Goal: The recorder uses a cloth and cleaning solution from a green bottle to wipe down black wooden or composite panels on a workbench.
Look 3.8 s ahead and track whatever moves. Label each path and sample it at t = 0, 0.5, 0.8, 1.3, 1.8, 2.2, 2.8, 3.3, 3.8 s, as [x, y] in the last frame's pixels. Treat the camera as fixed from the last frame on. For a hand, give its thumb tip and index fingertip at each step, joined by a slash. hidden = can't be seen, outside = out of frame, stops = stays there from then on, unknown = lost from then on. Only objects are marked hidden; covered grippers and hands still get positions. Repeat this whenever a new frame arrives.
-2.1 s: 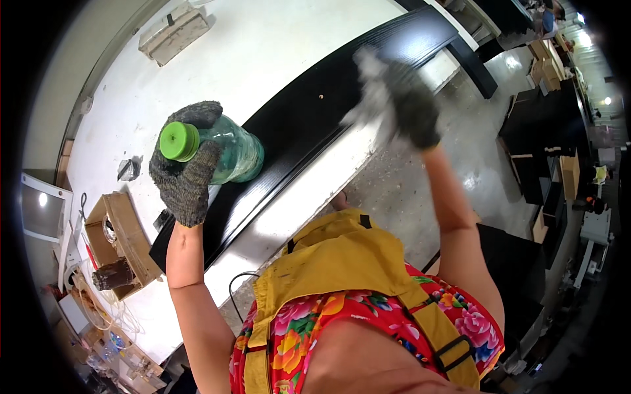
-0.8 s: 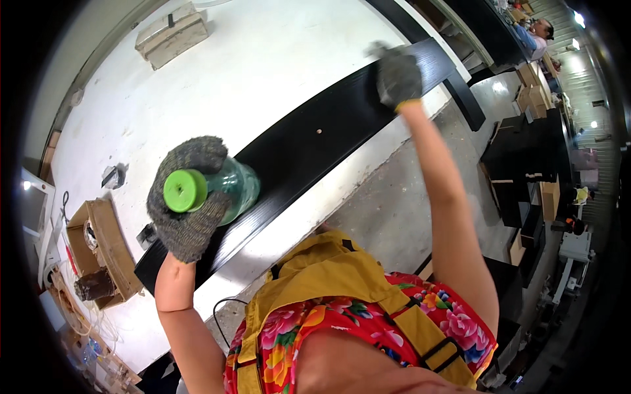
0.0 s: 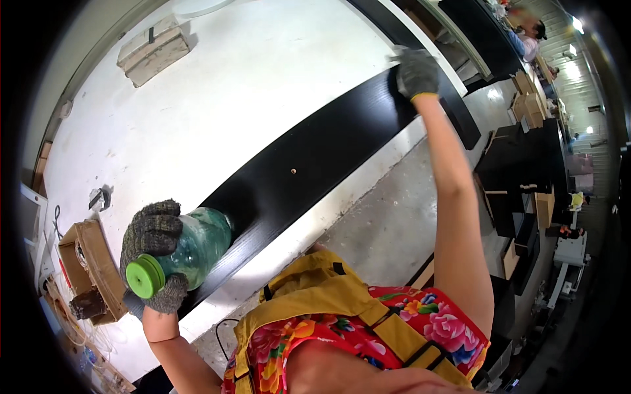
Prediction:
green plastic bottle: [187, 250] [189, 250] [188, 240] [186, 249] [191, 239] [189, 208] [201, 223] [266, 290] [211, 311]
grey-white cloth: [400, 59] [383, 81] [261, 172] [316, 166] [326, 172] [278, 291] [329, 189] [290, 203] [220, 248]
left hand: [192, 286]/[172, 251] [184, 274]/[167, 229] [184, 247]/[160, 208] [182, 243]/[163, 208] [186, 233]/[175, 190] [199, 248]/[179, 160] [201, 234]/[192, 190] [247, 287]/[267, 262] [213, 339]/[206, 272]
right hand: [399, 66]/[397, 56] [385, 102]/[375, 79] [271, 201]/[265, 185] [314, 183]/[304, 175] [332, 192]/[319, 175] [299, 299]/[282, 271] [337, 186]/[323, 179] [286, 199]/[277, 177] [232, 272]/[221, 236]

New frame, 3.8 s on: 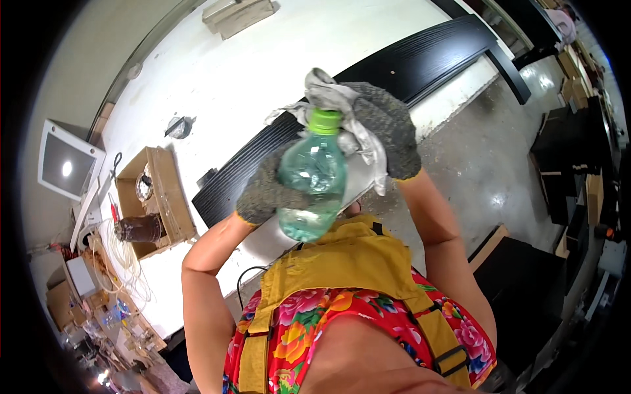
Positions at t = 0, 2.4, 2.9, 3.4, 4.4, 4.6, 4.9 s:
green plastic bottle: [312, 179] [218, 177] [223, 172] [219, 171] [218, 163] [221, 160] [224, 156]
grey-white cloth: [340, 106] [282, 125] [362, 77] [373, 101] [339, 140] [360, 128] [321, 155]
left hand: [310, 204]/[311, 146] [234, 188]/[207, 151] [234, 178]/[210, 150] [243, 194]/[208, 148] [244, 186]/[209, 151] [246, 183]/[207, 148] [248, 181]/[209, 145]
right hand: [346, 131]/[342, 96] [297, 131]/[286, 122] [370, 83]/[371, 73] [380, 117]/[380, 110] [348, 153]/[339, 136] [363, 145]/[353, 137] [324, 171]/[316, 155]

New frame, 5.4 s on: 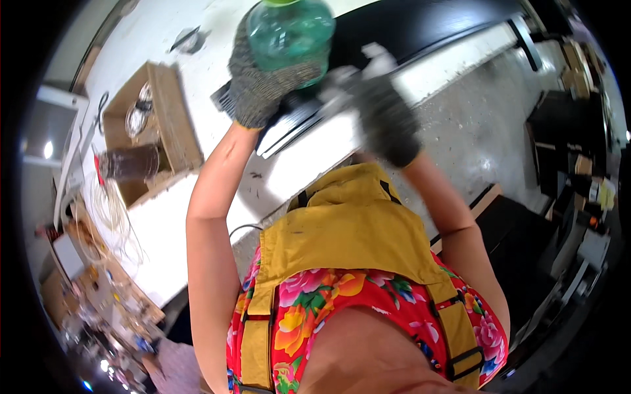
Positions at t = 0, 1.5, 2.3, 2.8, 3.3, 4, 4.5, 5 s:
green plastic bottle: [291, 34] [429, 144] [385, 162] [320, 180] [233, 155] [244, 155] stops
grey-white cloth: [353, 78] [431, 90] [427, 136] [351, 143] [333, 83] [380, 61] [349, 72] [401, 47]
left hand: [310, 71]/[270, 21] [433, 96]/[435, 86] [389, 143]/[385, 128] [323, 174]/[310, 151] [217, 159]/[205, 143] [201, 174]/[202, 140] [268, 72]/[274, 54] [273, 81]/[271, 57]
right hand: [353, 95]/[338, 84] [433, 86]/[426, 69] [421, 134]/[417, 122] [373, 163]/[359, 144] [330, 104]/[317, 91] [385, 77]/[377, 60] [358, 96]/[341, 85] [396, 25]/[400, 20]

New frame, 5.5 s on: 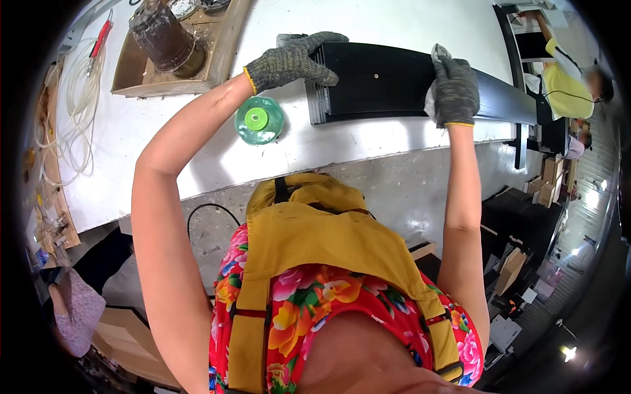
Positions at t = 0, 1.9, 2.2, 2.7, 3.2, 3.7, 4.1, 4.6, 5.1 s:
grey-white cloth: [436, 81] [332, 65] [339, 113] [362, 134] [351, 46] [388, 56] [398, 58] [418, 58] [415, 56]
left hand: [329, 84]/[341, 43] [330, 44]/[348, 40] [328, 48]/[344, 40] [329, 49]/[344, 43] [331, 85]/[324, 52] [328, 84]/[322, 53] [330, 81]/[326, 55] [322, 80]/[322, 48] [320, 76]/[324, 50]
right hand: [438, 72]/[438, 49] [349, 89]/[328, 72] [351, 129]/[334, 113] [376, 141]/[361, 132] [374, 59]/[369, 45] [402, 71]/[391, 54] [411, 69]/[404, 54] [425, 78]/[418, 54] [424, 68]/[417, 51]

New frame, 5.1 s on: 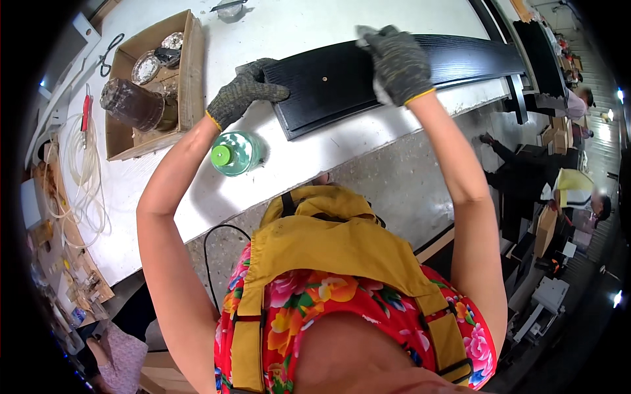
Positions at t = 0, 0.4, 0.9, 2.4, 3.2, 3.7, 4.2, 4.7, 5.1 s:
green plastic bottle: [236, 154] [236, 154] [236, 154] [259, 185] [270, 143] [273, 143] stops
grey-white cloth: [369, 43] [337, 58] [304, 156] [311, 143] [435, 63] [446, 62] [412, 41] [339, 53] [355, 44]
left hand: [283, 94]/[282, 67] [284, 92]/[280, 68] [197, 139]/[197, 102] [241, 132]/[253, 119] [271, 154]/[266, 124] [287, 156]/[284, 111] [294, 162]/[286, 137] [293, 163]/[294, 113] [295, 162]/[296, 112]
right hand: [381, 53]/[370, 38] [356, 65]/[341, 49] [311, 164]/[297, 157] [281, 116]/[259, 109] [437, 77]/[431, 64] [446, 74]/[442, 62] [408, 52]/[404, 36] [366, 72]/[347, 55] [371, 57]/[356, 45]

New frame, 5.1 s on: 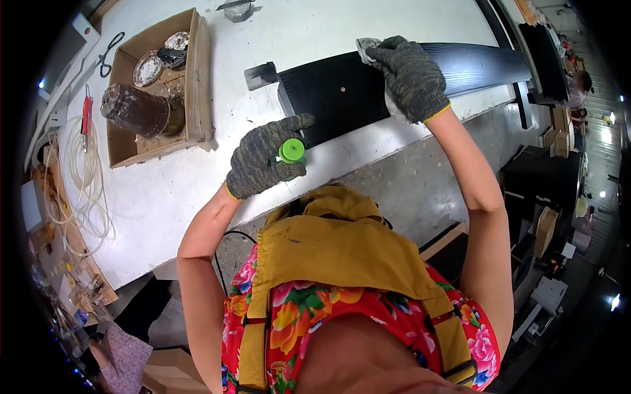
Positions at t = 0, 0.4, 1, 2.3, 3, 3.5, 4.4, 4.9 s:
green plastic bottle: [290, 155] [289, 155] [288, 154] [288, 155] [295, 151] [239, 155] [247, 158] [247, 158]
grey-white cloth: [370, 52] [359, 61] [381, 78] [346, 64] [289, 89] [298, 120] [332, 119] [334, 116]
left hand: [307, 174]/[309, 123] [306, 171]/[307, 121] [306, 168]/[308, 122] [306, 161]/[306, 131] [311, 164]/[311, 119] [247, 152]/[230, 122] [230, 191]/[196, 158] [307, 99]/[271, 66]
right hand: [385, 67]/[370, 54] [374, 78]/[359, 66] [389, 94]/[377, 84] [373, 74]/[357, 59] [307, 96]/[292, 89] [325, 122]/[295, 119] [356, 131]/[340, 121] [359, 137]/[343, 115]

